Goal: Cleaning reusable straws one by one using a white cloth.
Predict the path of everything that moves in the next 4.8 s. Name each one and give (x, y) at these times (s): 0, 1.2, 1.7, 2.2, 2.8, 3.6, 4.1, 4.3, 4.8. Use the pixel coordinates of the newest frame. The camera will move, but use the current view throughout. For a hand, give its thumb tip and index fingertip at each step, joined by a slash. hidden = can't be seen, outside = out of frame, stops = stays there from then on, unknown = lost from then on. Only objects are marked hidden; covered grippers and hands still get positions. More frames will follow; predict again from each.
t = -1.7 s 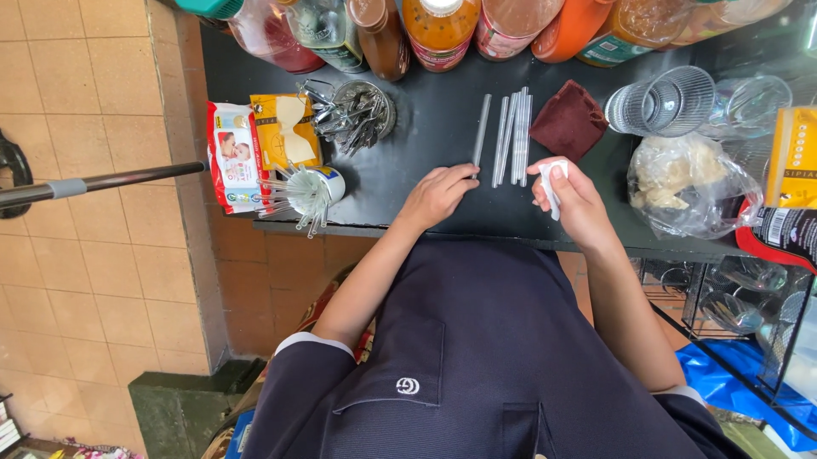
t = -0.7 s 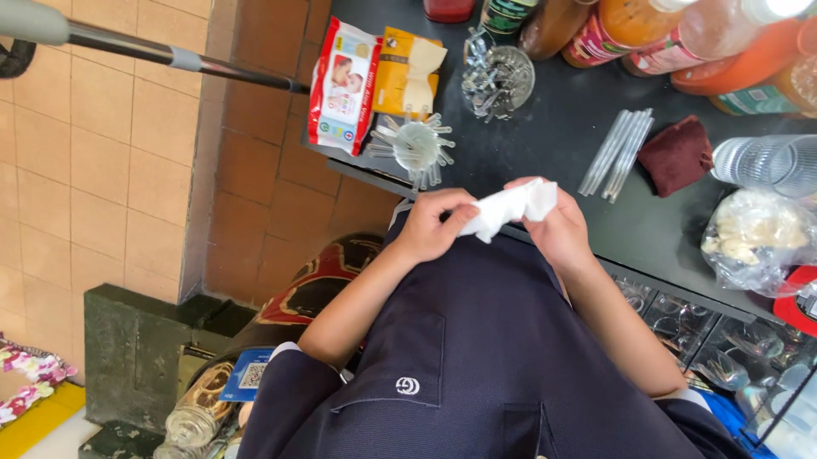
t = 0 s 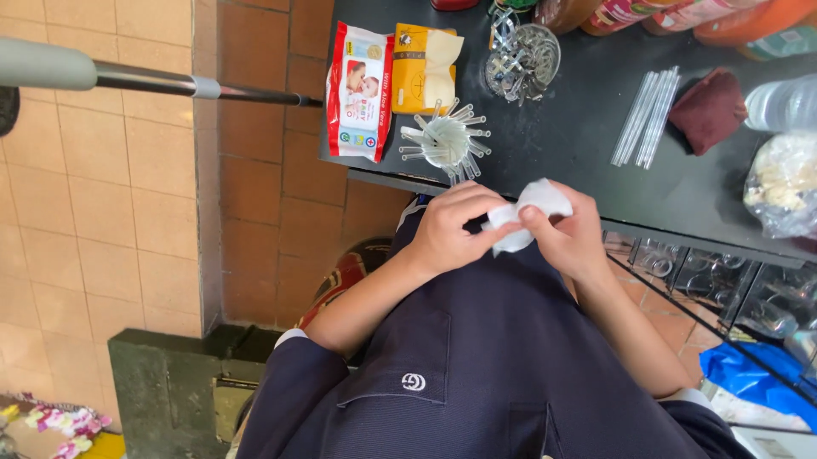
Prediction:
white cloth: (529, 213) (479, 234) (548, 231) (547, 202) (507, 241) (583, 239) (624, 226) (640, 216) (598, 207)
clear glass straw: hidden hidden hidden (411, 159) (512, 215) (615, 214) (639, 193) (666, 187) (603, 175)
left hand: (519, 229)/(506, 206) (454, 195)/(446, 187) (410, 164)/(387, 156) (397, 160)/(388, 152) (508, 223)/(506, 207) (609, 210)/(618, 202) (654, 170)/(656, 159) (664, 189)/(669, 180) (609, 156)/(596, 153)
right hand: (523, 212)/(526, 206) (513, 243)/(485, 207) (565, 198)/(547, 191) (575, 204)/(555, 206) (524, 217)/(509, 218) (596, 225)/(569, 220) (640, 216)/(621, 221) (658, 203)/(628, 198) (614, 194)/(592, 203)

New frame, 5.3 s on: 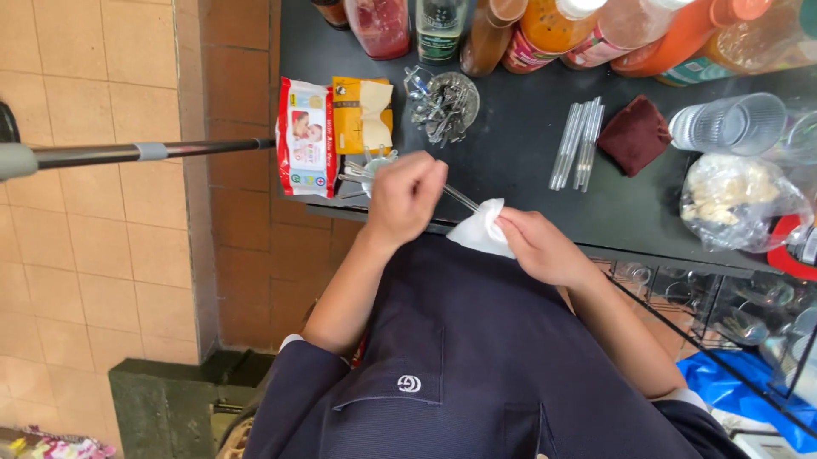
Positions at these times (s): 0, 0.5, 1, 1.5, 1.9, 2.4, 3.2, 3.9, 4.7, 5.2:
white cloth: (483, 229) (459, 218) (529, 190) (548, 181) (549, 169) (558, 159) (589, 138) (592, 147) (513, 177) (602, 144)
clear glass straw: (463, 199) (462, 177) (461, 155) (533, 170) (516, 202) (521, 199) (530, 195) (526, 152) (549, 145) (534, 199)
left hand: (443, 166)/(424, 184) (461, 182)/(433, 193) (384, 127)/(397, 161) (467, 177)/(479, 176) (499, 230)/(500, 220) (492, 237)/(489, 230) (494, 230)/(486, 227) (485, 213)/(477, 216) (499, 216)/(484, 214) (503, 232)/(489, 234)
right hand: (495, 225)/(486, 230) (472, 215)/(461, 212) (532, 182)/(512, 175) (569, 170)/(546, 130) (551, 174)/(532, 140) (547, 171)/(519, 171) (582, 144)/(557, 153) (575, 146)/(559, 119) (518, 176)/(528, 160) (622, 127)/(599, 114)

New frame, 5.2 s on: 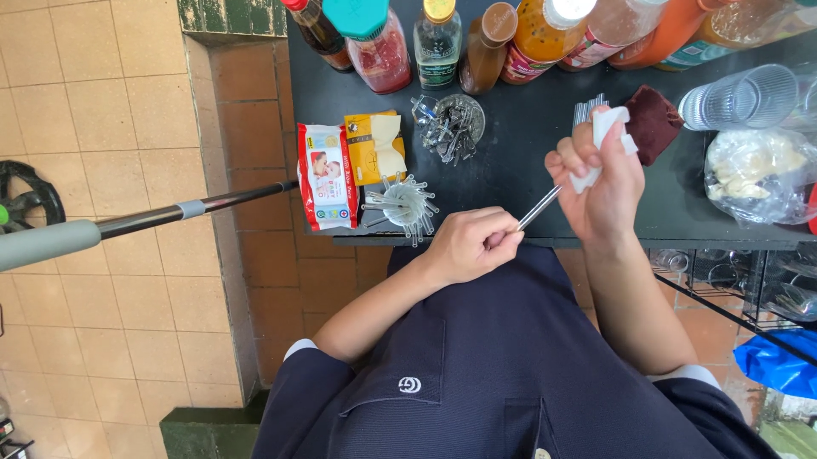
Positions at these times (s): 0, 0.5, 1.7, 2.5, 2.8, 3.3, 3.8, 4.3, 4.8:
white cloth: (604, 143) (591, 140) (629, 148) (550, 159) (530, 158) (585, 165) (508, 193) (522, 192) (595, 165)
clear glass straw: (546, 201) (538, 195) (540, 187) (531, 142) (539, 127) (557, 184) (539, 152) (562, 156) (544, 194)
left hand: (520, 237)/(507, 240) (508, 229)/(503, 231) (483, 202)/(480, 226) (473, 189)/(486, 215) (501, 202)/(504, 218) (513, 220)/(511, 226) (505, 214)/(504, 215) (508, 219)/(509, 213) (521, 220)/(518, 220)
right hand: (621, 125)/(597, 116) (579, 140)/(576, 107) (644, 140)/(628, 110) (562, 163)/(561, 150) (531, 194)/(529, 190) (572, 157)/(570, 151) (518, 180)/(499, 174) (529, 192)/(519, 170) (585, 159)/(576, 158)

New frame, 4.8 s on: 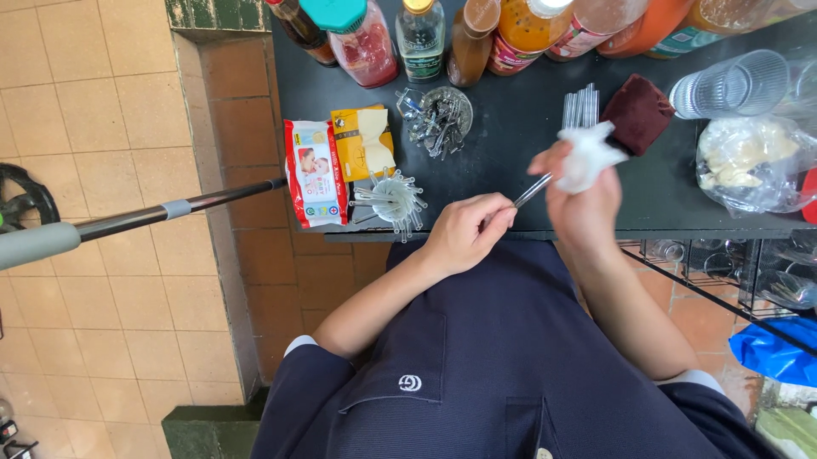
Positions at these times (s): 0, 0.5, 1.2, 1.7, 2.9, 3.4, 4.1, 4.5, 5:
white cloth: (586, 157) (510, 228) (496, 244) (527, 230) (591, 236) (539, 246) (429, 335) (442, 363) (461, 353)
clear glass straw: (536, 187) (500, 168) (469, 190) (502, 176) (518, 122) stops
folding chair with purple frame: hidden hidden hidden hidden hidden hidden (409, 451) (450, 427) (447, 405)
left hand: (512, 215)/(509, 215) (476, 168)/(486, 134) (450, 164)/(448, 150) (483, 151)/(481, 139) (569, 205)/(567, 211) (504, 256)/(509, 251) (401, 366)/(398, 363) (457, 382)/(433, 366) (462, 380)/(443, 348)
right hand: (576, 151)/(566, 150) (515, 215)/(496, 209) (497, 227)/(483, 233) (531, 215)/(517, 218) (603, 223)/(590, 227) (541, 232)/(527, 233) (417, 326)/(419, 329) (432, 359)/(436, 357) (452, 352)/(452, 351)

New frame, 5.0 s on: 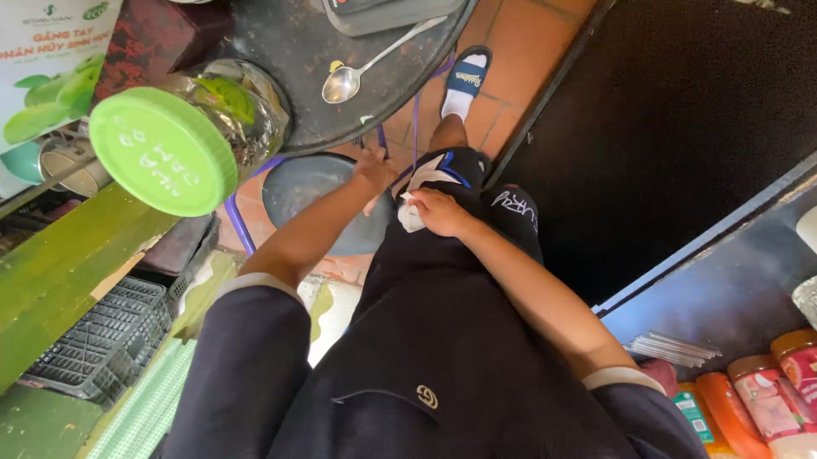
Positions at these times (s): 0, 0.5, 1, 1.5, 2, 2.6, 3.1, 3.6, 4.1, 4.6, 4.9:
white cloth: (410, 214) (420, 197) (422, 194) (474, 199) (642, 256) (784, 258) (808, 173) (791, 172) (680, 204) (634, 215) (615, 219)
folding chair with purple frame: (325, 204) (336, 174) (336, 183) (357, 236) (356, 203) hidden hidden hidden hidden hidden hidden
left hand: (362, 216)/(394, 176) (382, 186)/(403, 149) (391, 192)/(404, 158) (405, 192)/(405, 164) (433, 157)/(434, 138) (498, 138)/(507, 112) (520, 114)/(532, 85) (478, 40)/(490, 12) (671, 200)/(722, 181) (635, 219)/(629, 205) (641, 204)/(623, 194)
right hand: (411, 201)/(407, 198) (427, 185)/(421, 175) (430, 191)/(427, 181) (490, 191)/(483, 175) (663, 251)/(633, 235) outside/(783, 250) outside (810, 185)/(802, 178) (657, 213)/(719, 217) (598, 237)/(665, 237) (613, 253)/(619, 255)

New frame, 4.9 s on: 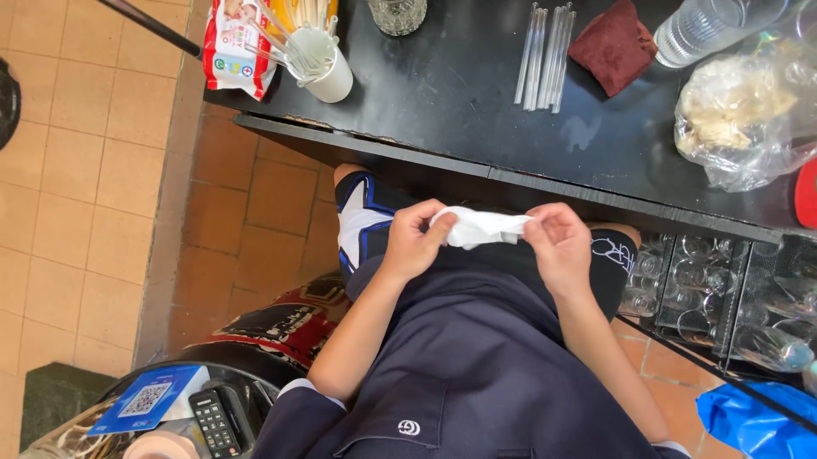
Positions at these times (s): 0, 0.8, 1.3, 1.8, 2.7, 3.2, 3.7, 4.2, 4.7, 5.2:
white cloth: (481, 227) (504, 205) (519, 204) (524, 213) (524, 206) (539, 216) (551, 209) (745, 248) (761, 213) (643, 208)
clear glass straw: hidden hidden hidden hidden (527, 165) (538, 194) (573, 200) (665, 247) (665, 216) (577, 220)
left hand: (458, 218)/(455, 223) (488, 222)/(483, 216) (402, 165)/(395, 153) (299, 85)/(279, 70) (513, 244)/(507, 236) (512, 226)/(512, 208) (531, 238)/(537, 222) (621, 248)/(633, 246) (606, 233)/(616, 221) (542, 236)/(546, 223)
right hand: (523, 225)/(528, 220) (493, 239)/(497, 201) (562, 197)/(542, 174) (556, 208)/(535, 181) (582, 206)/(511, 180) (586, 207)/(538, 201) (541, 219)/(519, 207) (779, 245)/(741, 251) (791, 206)/(728, 206) (636, 202)/(599, 202)

